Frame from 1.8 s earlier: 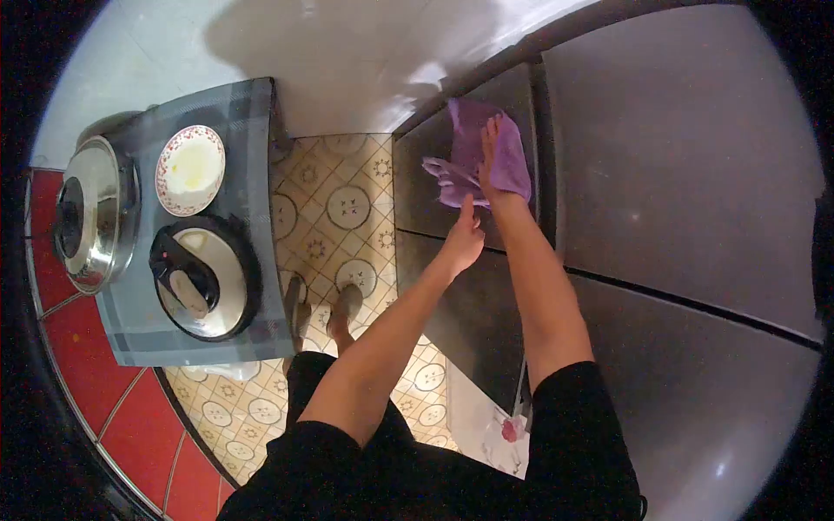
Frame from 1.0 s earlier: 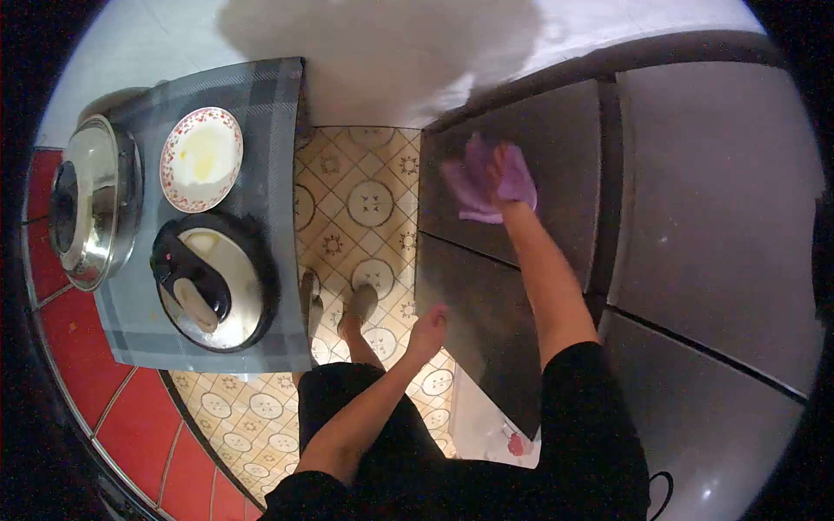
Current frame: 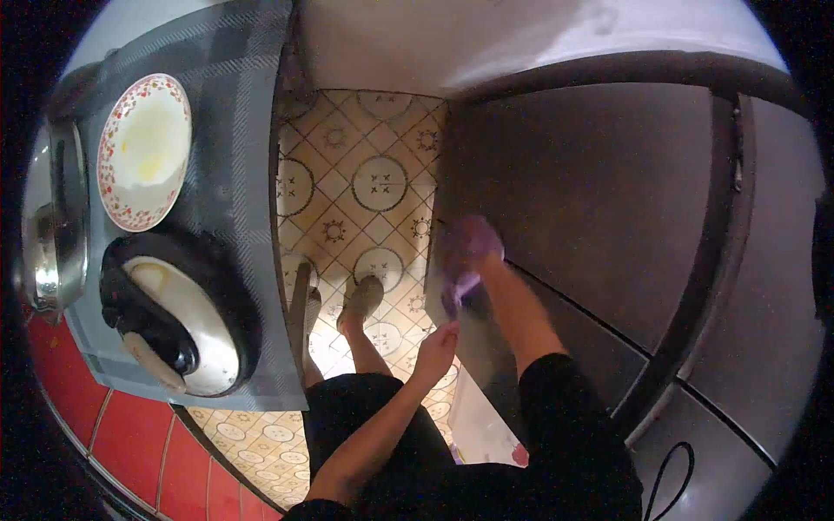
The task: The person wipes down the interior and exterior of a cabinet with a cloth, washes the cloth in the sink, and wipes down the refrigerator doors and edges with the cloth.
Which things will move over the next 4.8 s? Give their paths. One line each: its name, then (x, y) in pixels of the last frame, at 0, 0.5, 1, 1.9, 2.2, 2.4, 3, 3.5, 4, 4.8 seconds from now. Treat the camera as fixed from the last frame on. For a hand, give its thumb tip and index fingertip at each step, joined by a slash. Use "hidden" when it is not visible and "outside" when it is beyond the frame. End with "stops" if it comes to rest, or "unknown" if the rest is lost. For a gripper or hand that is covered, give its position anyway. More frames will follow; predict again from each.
purple cloth: (468, 253) (452, 238) (477, 367) (547, 449) (538, 482) outside (624, 504) (647, 399) hidden outside
left hand: (455, 335)/(458, 326) (441, 318)/(441, 303) (435, 367)/(439, 355) (433, 484)/(436, 473) (449, 507)/(457, 497) outside (622, 510)/(642, 492) (680, 391)/(685, 355) unknown
right hand: (458, 242)/(468, 227) (439, 248)/(445, 239) (457, 367)/(459, 365) (563, 447)/(582, 433) (530, 487)/(551, 476) outside outside outside outside outside

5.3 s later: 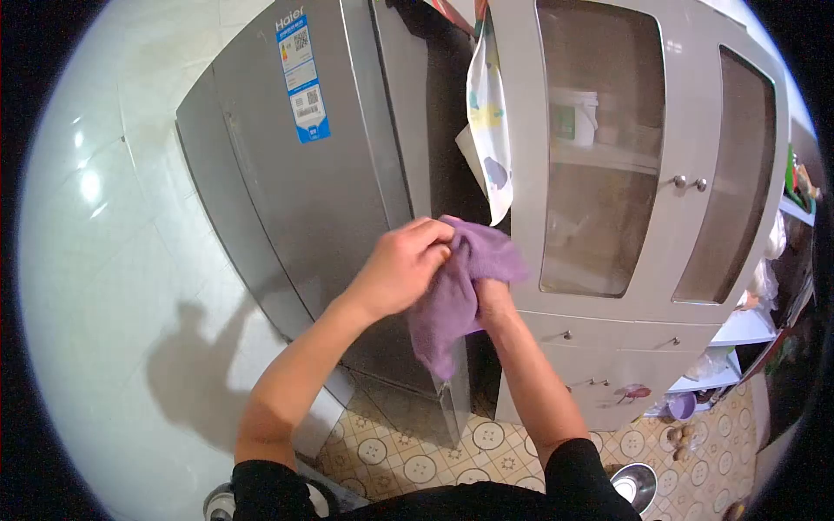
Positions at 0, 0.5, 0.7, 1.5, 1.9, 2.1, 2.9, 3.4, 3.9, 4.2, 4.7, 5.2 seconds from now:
purple cloth: (464, 280) (422, 137) (423, 196) (449, 239) (461, 291) (445, 275) (432, 320) (373, 200) (370, 304) (364, 298) (369, 303) (280, 215)
left hand: (440, 249)/(446, 237) (383, 160)/(377, 122) (396, 144)/(383, 97) (405, 144)/(392, 96) (395, 139)/(410, 107) (414, 149)/(431, 129) (379, 155)/(383, 120) (283, 238)/(284, 216) (329, 336)/(328, 325) (321, 344)/(315, 326) (394, 307)/(371, 276) (288, 186)/(272, 173)
right hand: (467, 236)/(451, 227) (383, 143)/(396, 105) (389, 166)/(405, 137) (449, 206)/(454, 198) (457, 267)/(460, 269) (432, 258)/(445, 242) (420, 321)/(421, 298) (344, 171)/(343, 135) (352, 307)/(346, 292) (344, 299)/(346, 272) (365, 316)/(356, 281) (416, 268)/(418, 243)

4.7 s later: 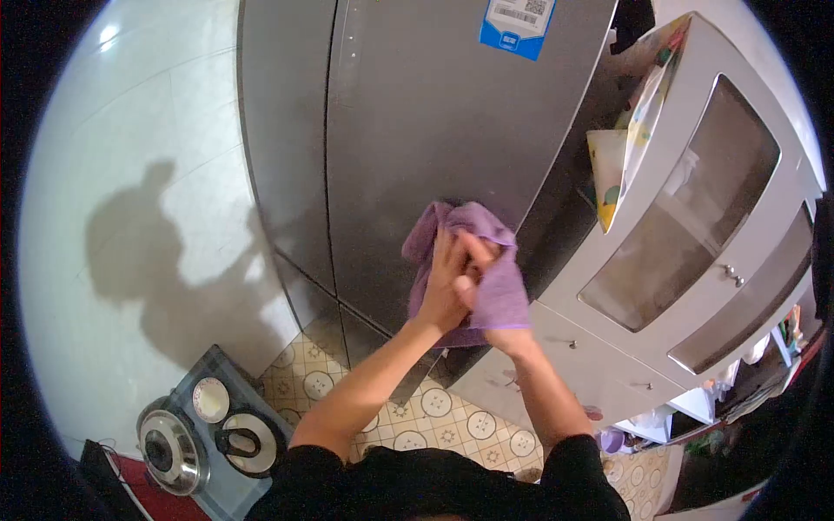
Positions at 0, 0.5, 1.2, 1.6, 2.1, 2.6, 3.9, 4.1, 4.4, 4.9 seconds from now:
purple cloth: (467, 267) (381, 109) (452, 166) (439, 248) (437, 247) (451, 240) (395, 181) (394, 124) (406, 129) (460, 53)
left hand: (494, 281)/(469, 232) (415, 80)/(395, 53) (498, 172)/(492, 124) (456, 253)/(468, 230) (453, 254)/(462, 229) (473, 250)/(487, 220) (421, 185)/(410, 143) (415, 116)/(406, 75) (452, 140)/(441, 92) (506, 12)/outside
right hand: (463, 283)/(464, 236) (554, 256)/(551, 224) (528, 229)/(542, 198) (501, 204)/(556, 170) (496, 201)/(550, 176) (515, 210)/(552, 184) (407, 220)/(411, 184) (387, 220)/(375, 187) (387, 222)/(380, 191) (449, 226)/(448, 202)

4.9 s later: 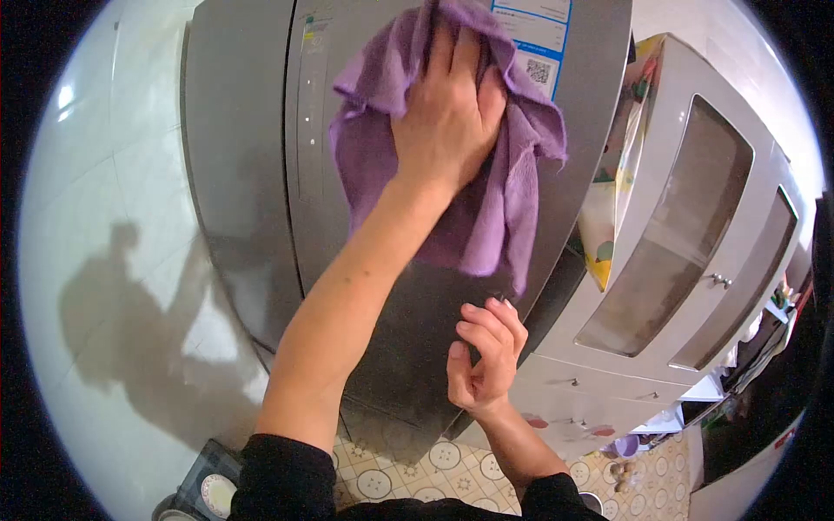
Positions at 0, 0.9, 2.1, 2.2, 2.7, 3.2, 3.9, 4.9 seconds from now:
purple cloth: (450, 141) (540, 95) (313, 34) (308, 41) (297, 127) (298, 224) (333, 243) (377, 274)
left hand: (502, 83)/(485, 43) (614, 59)/(574, 3) outside (312, 0)/outside (344, 92)/(327, 38) (372, 152)/(357, 99) (415, 187)/(411, 134) (458, 231)/(454, 177)
right hand: (460, 342)/(460, 325) (489, 342)/(486, 329) (314, 257)/(300, 230) (324, 267)/(308, 242) (563, 355)/(560, 341) (558, 407)/(557, 399) (459, 493)/(445, 501) (481, 513)/(471, 513)

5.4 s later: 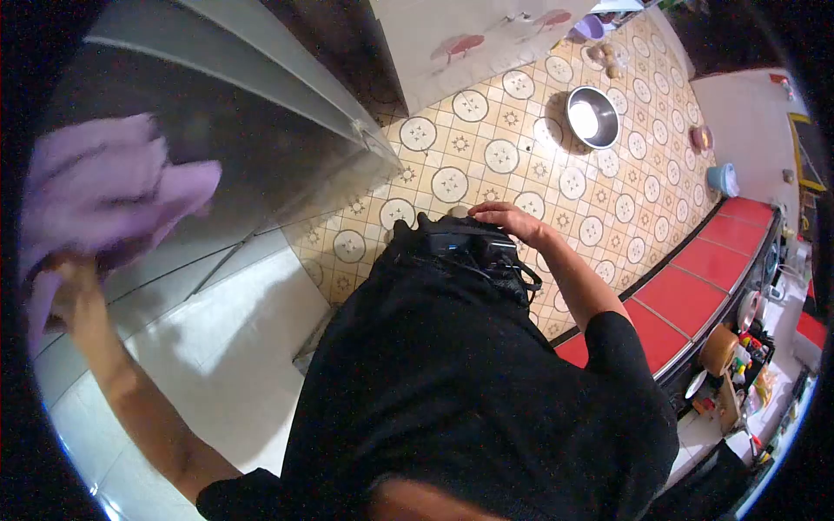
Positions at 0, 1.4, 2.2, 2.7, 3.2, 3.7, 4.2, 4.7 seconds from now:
purple cloth: (107, 198) (203, 148) (212, 218) (172, 314) hidden hidden hidden (108, 303)
right hand: (478, 217)/(470, 215) (520, 134)/(508, 130) (206, 291)/(197, 309) (151, 331)/(150, 341) (134, 348)/(134, 355) (130, 355)/(128, 362) (141, 345)/(140, 353) (173, 373)/(175, 382)

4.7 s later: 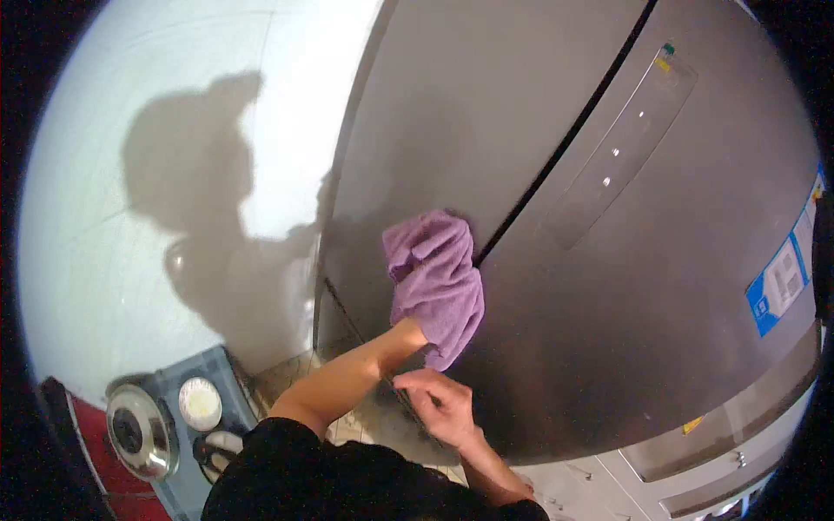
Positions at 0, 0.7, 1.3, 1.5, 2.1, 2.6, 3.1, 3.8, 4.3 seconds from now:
purple cloth: (437, 280) (460, 416) (440, 377) (420, 393) (535, 464) (418, 439) (312, 476) (261, 459) (272, 480)
black and silver pressure cooker: (219, 453) (219, 453) (219, 453) (219, 453) (219, 453) (219, 453) (226, 460) (214, 495) (209, 489)
left hand: (482, 269)/(473, 249) (483, 433)/(482, 421) (450, 366)/(445, 364) (423, 374)/(418, 375) (415, 519)/(414, 508) (242, 478)/(230, 479) (225, 451)/(196, 452) (208, 491)/(195, 491) (206, 487)/(191, 487)
right hand: (414, 387)/(402, 382) (494, 445)/(478, 433) (477, 447)/(475, 430) (478, 448)/(469, 434) (529, 460)/(511, 449) (440, 442)/(426, 436) (297, 486)/(296, 478) (248, 447)/(249, 440) (280, 501)/(264, 488)

